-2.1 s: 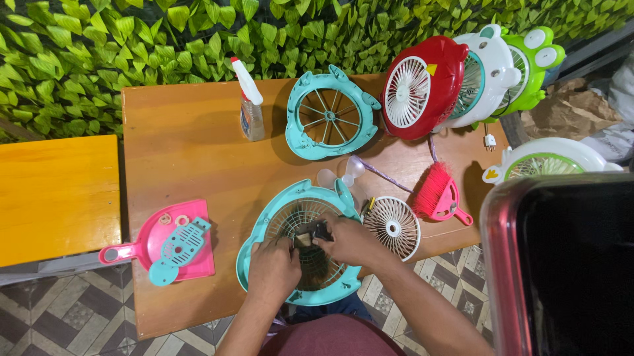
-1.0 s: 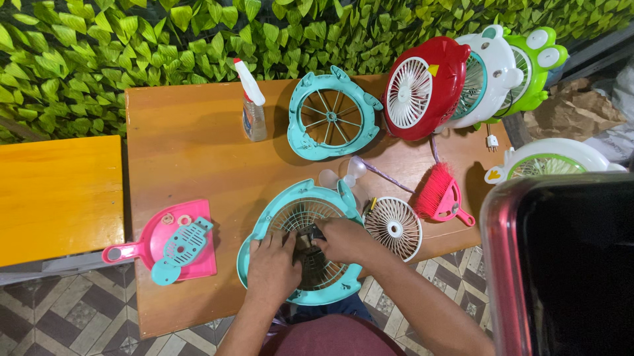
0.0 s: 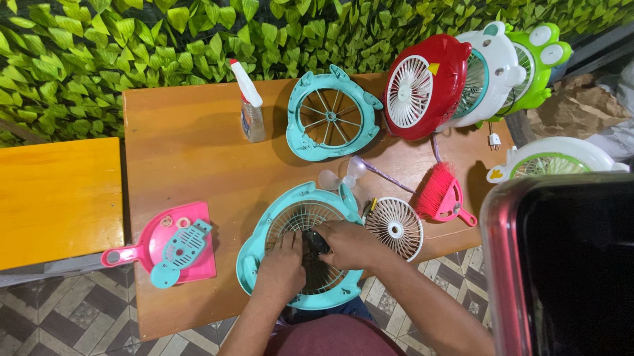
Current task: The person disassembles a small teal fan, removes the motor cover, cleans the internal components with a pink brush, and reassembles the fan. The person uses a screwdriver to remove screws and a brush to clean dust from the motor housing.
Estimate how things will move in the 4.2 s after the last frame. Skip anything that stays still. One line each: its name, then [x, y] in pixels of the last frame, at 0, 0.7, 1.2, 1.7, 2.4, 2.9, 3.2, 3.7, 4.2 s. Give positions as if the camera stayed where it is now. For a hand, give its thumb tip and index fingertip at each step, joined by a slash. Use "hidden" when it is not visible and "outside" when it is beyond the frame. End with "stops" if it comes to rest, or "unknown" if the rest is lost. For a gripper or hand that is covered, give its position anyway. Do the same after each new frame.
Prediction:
small black fan motor: [313, 242] [316, 243] [315, 237] [320, 238] [318, 238] [306, 242] [306, 242] [306, 242] [299, 241]
left hand: [294, 267]/[296, 232] [298, 267]/[297, 234] [296, 262]/[298, 238] [318, 257]/[305, 226] [318, 260]/[301, 223] [246, 302]/[235, 286] [254, 309]/[241, 302] [284, 269]/[278, 266] [274, 282]/[270, 270]
right hand: [325, 260]/[316, 228] [327, 260]/[316, 227] [334, 243]/[333, 213] [353, 232]/[352, 214] [362, 230]/[367, 206] [381, 235]/[381, 213] [409, 229]/[415, 205] [329, 243]/[328, 222] [315, 254]/[296, 226]

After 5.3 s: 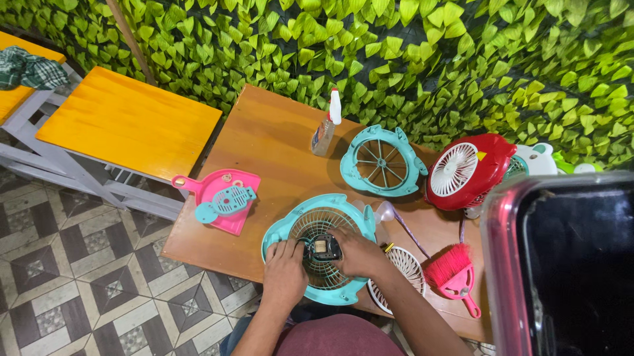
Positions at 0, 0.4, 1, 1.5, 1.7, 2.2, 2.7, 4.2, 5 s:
left hand: [299, 262]/[301, 242] [299, 264]/[301, 243] [302, 260]/[303, 240] [302, 256]/[302, 238] [301, 254]/[303, 237] [320, 254]/[325, 222] [322, 256]/[331, 229] [325, 257]/[331, 237] [333, 241]/[314, 223]
right hand: [334, 265]/[331, 229] [336, 260]/[332, 231] [338, 258]/[333, 230] [336, 259]/[334, 229] [336, 258]/[334, 231] [342, 261]/[340, 233] [356, 255]/[353, 227] [349, 260]/[344, 230] [328, 240]/[327, 224]

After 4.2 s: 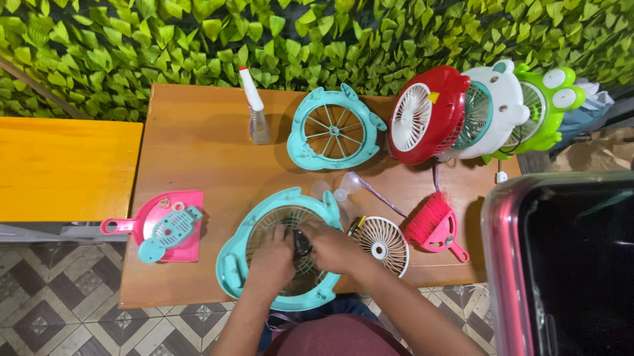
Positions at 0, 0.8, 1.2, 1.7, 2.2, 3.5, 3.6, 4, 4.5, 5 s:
small black fan motor: [300, 243] [274, 237] [275, 232] [263, 232] [268, 236] [281, 237] [284, 233] [288, 232] stops
left hand: [288, 257]/[288, 233] [286, 245]/[261, 231] [257, 244]/[255, 230] [256, 232]/[253, 231] [256, 236]/[252, 236] [273, 236]/[274, 225] [272, 227]/[270, 214] [276, 253]/[273, 234] [264, 247]/[267, 230] [267, 247]/[270, 237]
right hand: [312, 255]/[298, 224] [284, 240]/[280, 220] [284, 229]/[274, 215] [270, 235]/[260, 212] [283, 250]/[280, 234] [287, 248]/[271, 221] [283, 236]/[278, 216] [295, 227]/[295, 220] [291, 234]/[291, 226] [295, 243]/[297, 238]

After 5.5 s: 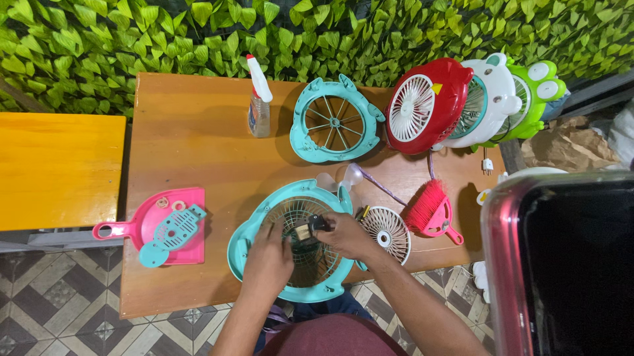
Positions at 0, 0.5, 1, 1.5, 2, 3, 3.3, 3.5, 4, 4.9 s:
small black fan motor: [310, 229] [305, 231] [302, 229] [308, 233] [311, 239] [312, 240] [311, 242] stops
left hand: [288, 237]/[284, 221] [320, 306]/[317, 288] [314, 301]/[305, 273] [305, 257]/[287, 230] [297, 251]/[298, 236] [291, 260]/[288, 229] [311, 262]/[296, 230] [310, 261]/[299, 238] [307, 253]/[305, 248] [283, 259]/[285, 248]
right hand: [314, 234]/[314, 226] [309, 243]/[289, 225] [309, 236]/[289, 223] [316, 237]/[308, 227] [327, 244]/[315, 227] [333, 229]/[314, 239] [330, 233]/[314, 246] [320, 239]/[323, 262] [313, 256]/[300, 222] [302, 255]/[305, 224]

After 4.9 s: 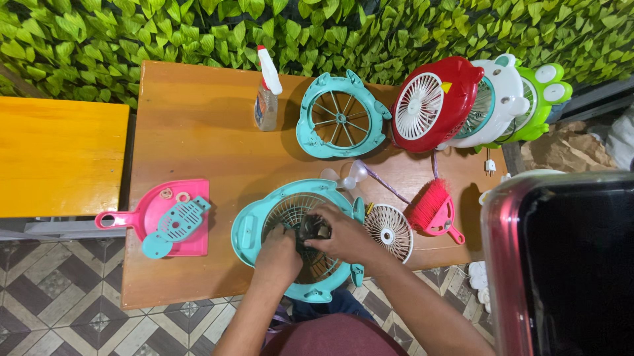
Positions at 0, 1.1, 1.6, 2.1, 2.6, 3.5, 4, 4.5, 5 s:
left hand: [289, 250]/[291, 239] [291, 239]/[291, 239] [289, 241]/[291, 237] [292, 238]/[289, 238] [293, 247]/[295, 220] [296, 246]/[297, 224] [296, 248]/[297, 226] [299, 249]/[301, 224] [300, 243]/[301, 222]
right hand: [309, 246]/[313, 216] [309, 246]/[310, 213] [312, 250]/[304, 220] [313, 251]/[303, 221] [326, 247]/[318, 223] [329, 239]/[324, 219] [326, 234]/[327, 220] [353, 227]/[350, 213] [332, 243]/[326, 219]

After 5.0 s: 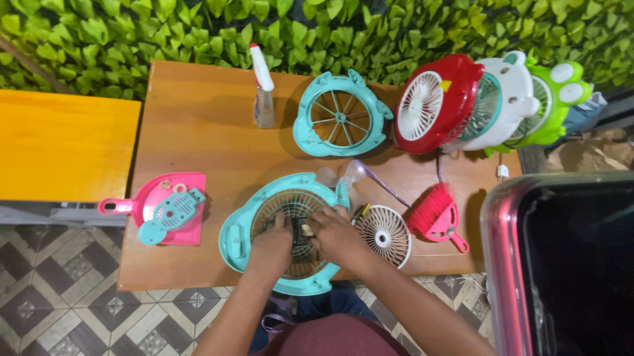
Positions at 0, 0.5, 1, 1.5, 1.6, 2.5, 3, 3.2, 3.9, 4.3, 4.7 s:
teal fan housing with wire grille: [286, 233] [282, 236] [282, 236] [272, 236] [271, 234] [281, 233] stops
teal slotted motor cover: [173, 214] [173, 214] [173, 214] [166, 215] [172, 212] [268, 228] [291, 234] [291, 231] [284, 222] [298, 234] [302, 238]
left hand: [282, 244]/[284, 223] [274, 243]/[268, 238] [263, 248]/[260, 252] [163, 236]/[124, 209] [171, 231]/[134, 202] [256, 243]/[243, 201] [286, 248]/[279, 208] [286, 246]/[278, 205] [281, 238]/[272, 193] [291, 249]/[287, 207] [286, 254]/[292, 212]
right hand: [311, 245]/[306, 221] [312, 230]/[315, 215] [303, 235]/[302, 224] [301, 230]/[300, 220] [307, 227]/[306, 216] [412, 236]/[409, 234] [437, 237]/[449, 228] [447, 237]/[443, 248] [372, 209]/[368, 202] [344, 218]/[340, 210] [301, 252]/[298, 211]

